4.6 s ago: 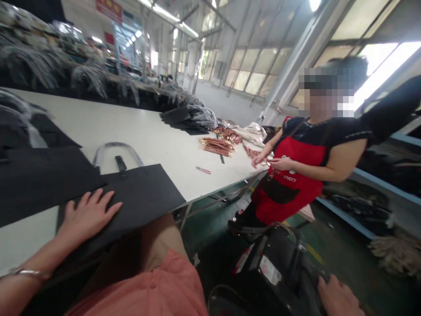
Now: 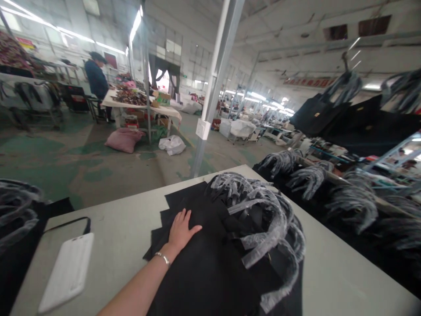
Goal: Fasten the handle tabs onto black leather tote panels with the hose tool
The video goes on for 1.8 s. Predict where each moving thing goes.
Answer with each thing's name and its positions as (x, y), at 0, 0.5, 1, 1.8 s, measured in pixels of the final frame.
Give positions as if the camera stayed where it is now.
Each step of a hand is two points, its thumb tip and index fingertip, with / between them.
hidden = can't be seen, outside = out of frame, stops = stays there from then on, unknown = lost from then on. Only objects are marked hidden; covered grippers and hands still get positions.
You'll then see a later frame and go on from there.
stack of black leather tote panels with wrapped handles: (220, 250) (232, 228) (235, 219) (235, 219)
left hand: (200, 226)/(189, 211) (216, 199)/(206, 189) (221, 190)/(218, 188) (228, 229)/(223, 210)

